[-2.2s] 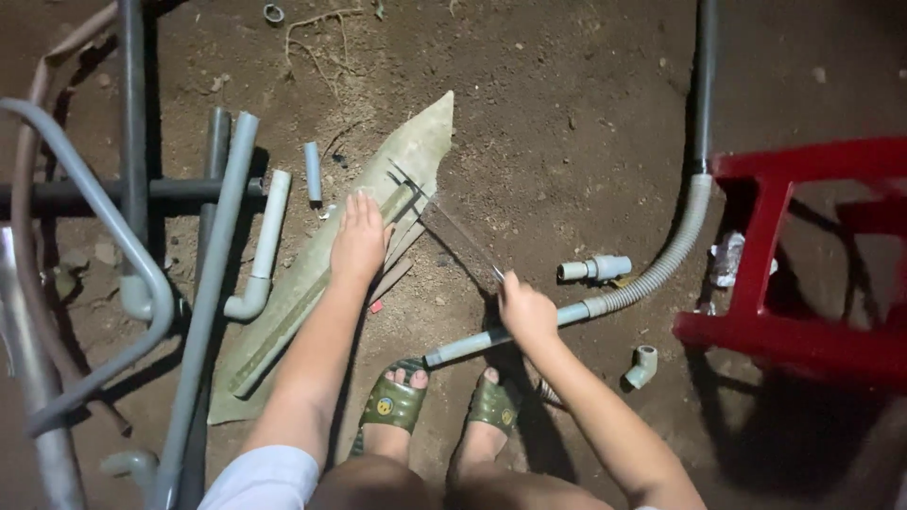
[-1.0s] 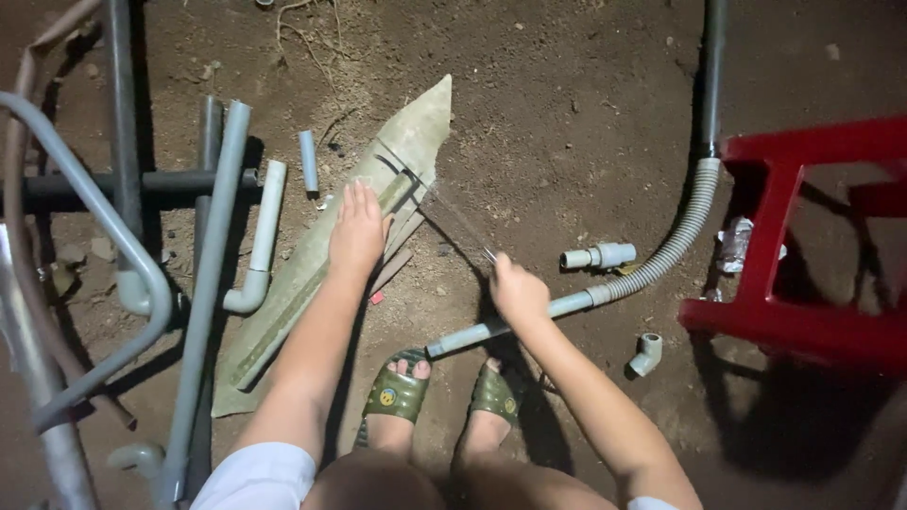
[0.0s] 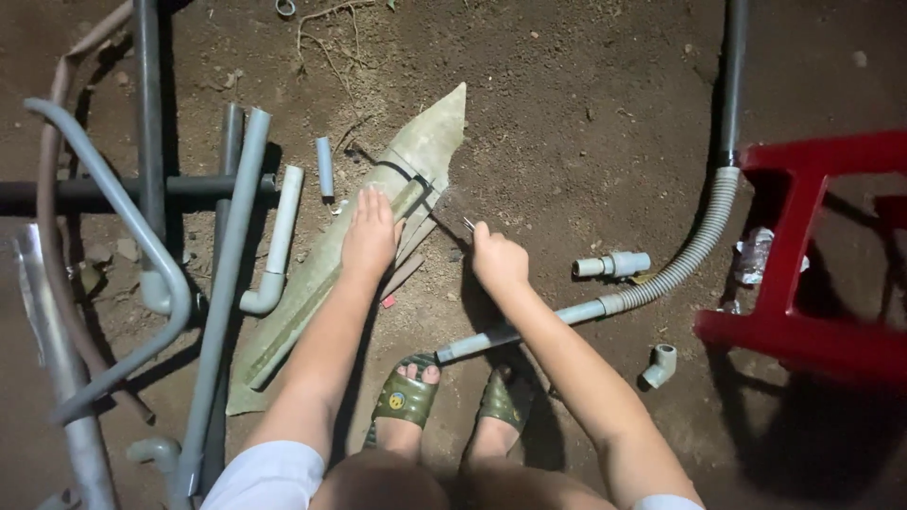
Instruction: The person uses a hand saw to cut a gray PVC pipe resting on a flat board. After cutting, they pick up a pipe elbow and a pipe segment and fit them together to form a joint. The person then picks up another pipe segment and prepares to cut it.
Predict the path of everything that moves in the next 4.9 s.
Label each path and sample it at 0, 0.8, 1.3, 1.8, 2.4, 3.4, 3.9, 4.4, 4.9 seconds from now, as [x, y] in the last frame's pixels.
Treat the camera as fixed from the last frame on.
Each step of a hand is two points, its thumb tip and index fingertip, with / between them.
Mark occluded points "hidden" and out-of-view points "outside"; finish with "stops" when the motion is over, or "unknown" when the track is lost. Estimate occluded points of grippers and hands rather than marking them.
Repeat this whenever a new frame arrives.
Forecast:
hacksaw blade with wrapped handle: [415, 183] [466, 220] [451, 202] [428, 186] [439, 196] [431, 192] [460, 217] [476, 232] [476, 236]
right hand: [482, 241]/[484, 238] [517, 285]/[524, 274] [509, 265]/[512, 253] [483, 244]/[485, 241] [491, 258]/[496, 253] [485, 258]/[489, 249] [519, 284]/[520, 274] [527, 298]/[534, 292] [524, 303]/[534, 298]

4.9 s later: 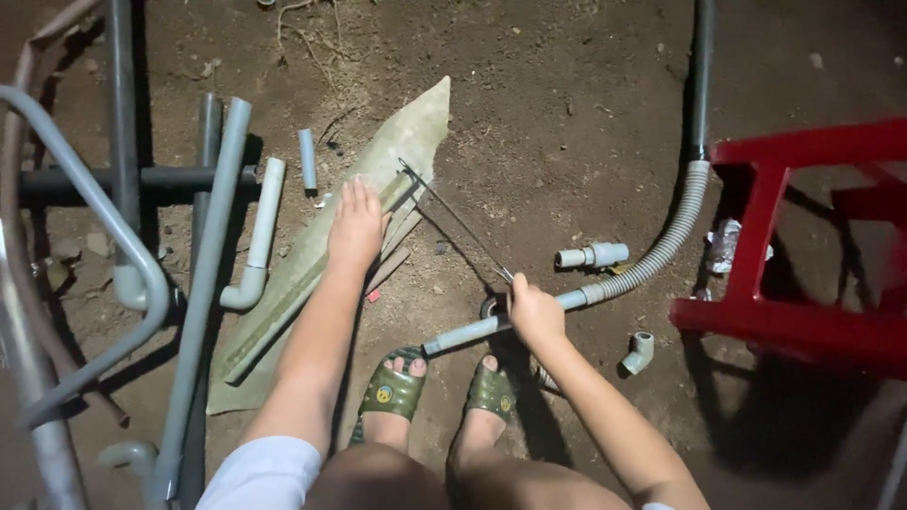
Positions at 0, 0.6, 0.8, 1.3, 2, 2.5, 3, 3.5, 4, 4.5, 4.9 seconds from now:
hacksaw blade with wrapped handle: [465, 228] [452, 223] [405, 178] [424, 193] [413, 185] [415, 186] [426, 199] [451, 217] [459, 227] [422, 188] [454, 221]
right hand: [511, 295]/[521, 290] [499, 290]/[508, 285] [459, 246]/[464, 241] [469, 261]/[477, 259] [464, 254]/[470, 251] [461, 255]/[469, 255] [473, 269]/[482, 265] [506, 285]/[510, 280] [506, 295]/[516, 288] [474, 252]/[481, 250] [505, 285]/[514, 280]

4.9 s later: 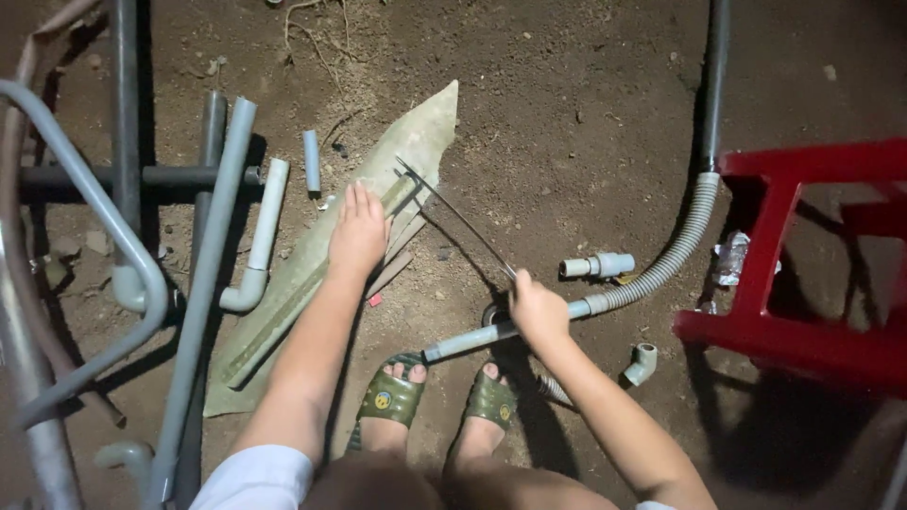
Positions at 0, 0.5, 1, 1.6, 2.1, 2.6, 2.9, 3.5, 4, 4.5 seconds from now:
hacksaw blade with wrapped handle: [463, 227] [473, 233] [454, 211] [452, 216] [417, 182] [405, 178] [466, 234] [470, 236] [438, 204] [423, 193]
right hand: [514, 291]/[523, 286] [522, 300]/[531, 297] [506, 281]/[513, 272] [503, 283]/[510, 274] [467, 244]/[473, 239] [463, 240]/[469, 236] [519, 301]/[526, 293] [517, 301]/[525, 295] [492, 268]/[499, 263] [484, 254]/[485, 246]

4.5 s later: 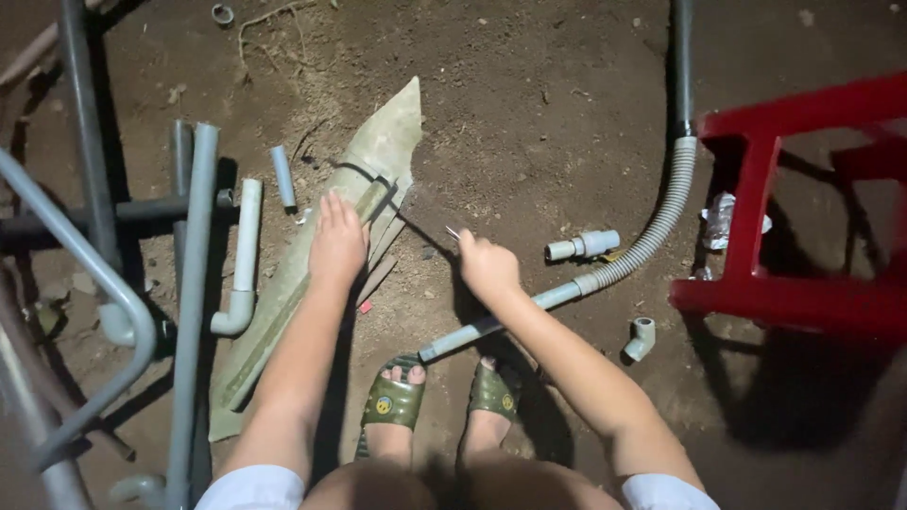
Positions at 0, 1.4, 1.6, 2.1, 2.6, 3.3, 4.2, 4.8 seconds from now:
hacksaw blade with wrapped handle: [401, 194] [443, 220] [392, 185] [417, 206] [447, 229] [423, 211] [434, 214] [423, 210]
right hand: [469, 248]/[469, 241] [510, 276]/[513, 271] [456, 242]/[459, 240] [478, 266]/[482, 262] [502, 296]/[508, 292] [485, 273]/[489, 268] [495, 275]/[501, 270] [487, 273]/[491, 268]

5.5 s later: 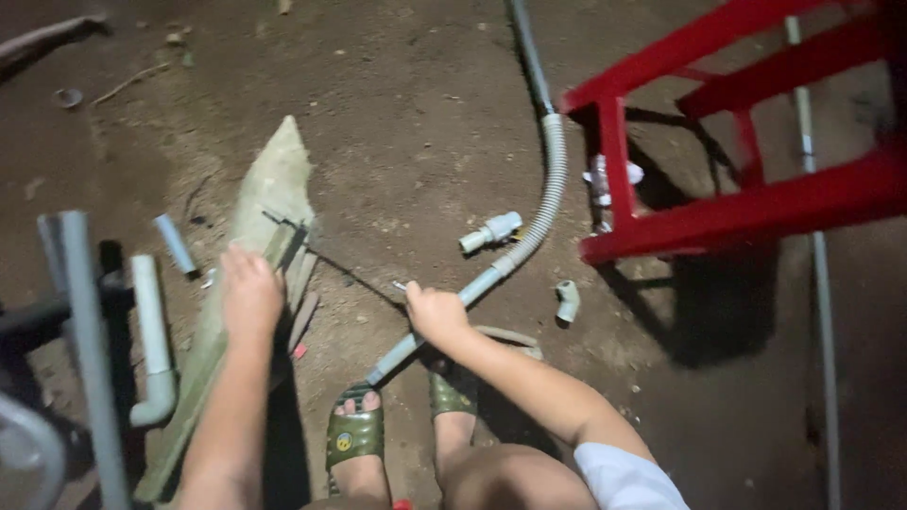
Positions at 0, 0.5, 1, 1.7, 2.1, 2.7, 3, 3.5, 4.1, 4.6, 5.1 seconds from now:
hacksaw blade with wrapped handle: [344, 254] [320, 237] [298, 226] [309, 235] [299, 233] [311, 236] [328, 240] [277, 225] [297, 230] [351, 251] [349, 251]
dirty greenish-gray PVC pipe: [220, 361] [235, 335] [230, 334] [225, 356] [230, 369] [228, 368] stops
right hand: [412, 301]/[418, 299] [393, 274]/[394, 275] [372, 265]/[378, 263] [388, 268]/[388, 266] [379, 267]/[380, 264] [383, 277]/[384, 270] [400, 283]/[405, 272] [358, 268]/[362, 260] [372, 274]/[377, 269] [428, 286]/[426, 280] [419, 290]/[426, 284]

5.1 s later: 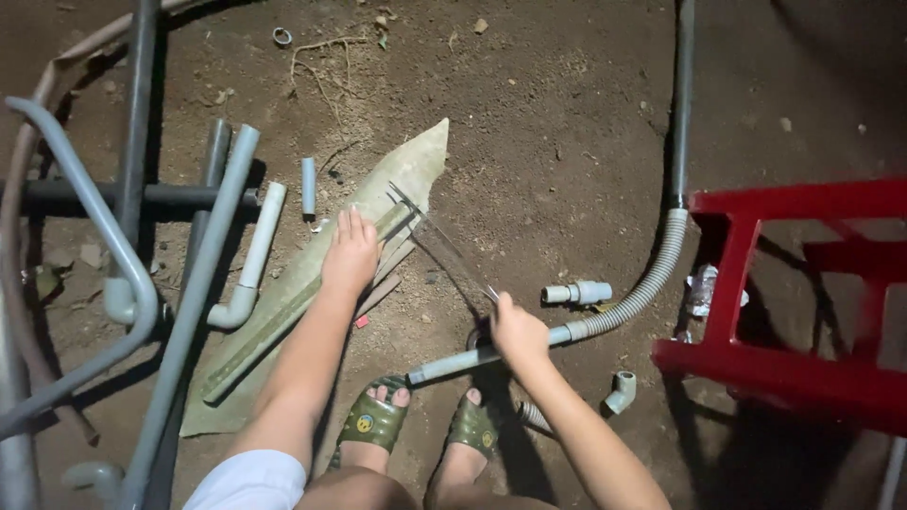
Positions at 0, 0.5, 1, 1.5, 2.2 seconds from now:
hacksaw blade with wrapped handle: [451, 252] [428, 228] [406, 201] [536, 279] [483, 286]
left hand: [382, 240]/[360, 218] [380, 240]/[360, 218] [380, 240]/[361, 215] [379, 239]/[359, 214] [361, 256]/[352, 238]
right hand: [496, 314]/[505, 311] [476, 291]/[480, 285] [457, 262]/[458, 259] [530, 346]/[531, 346] [509, 360]/[511, 356]

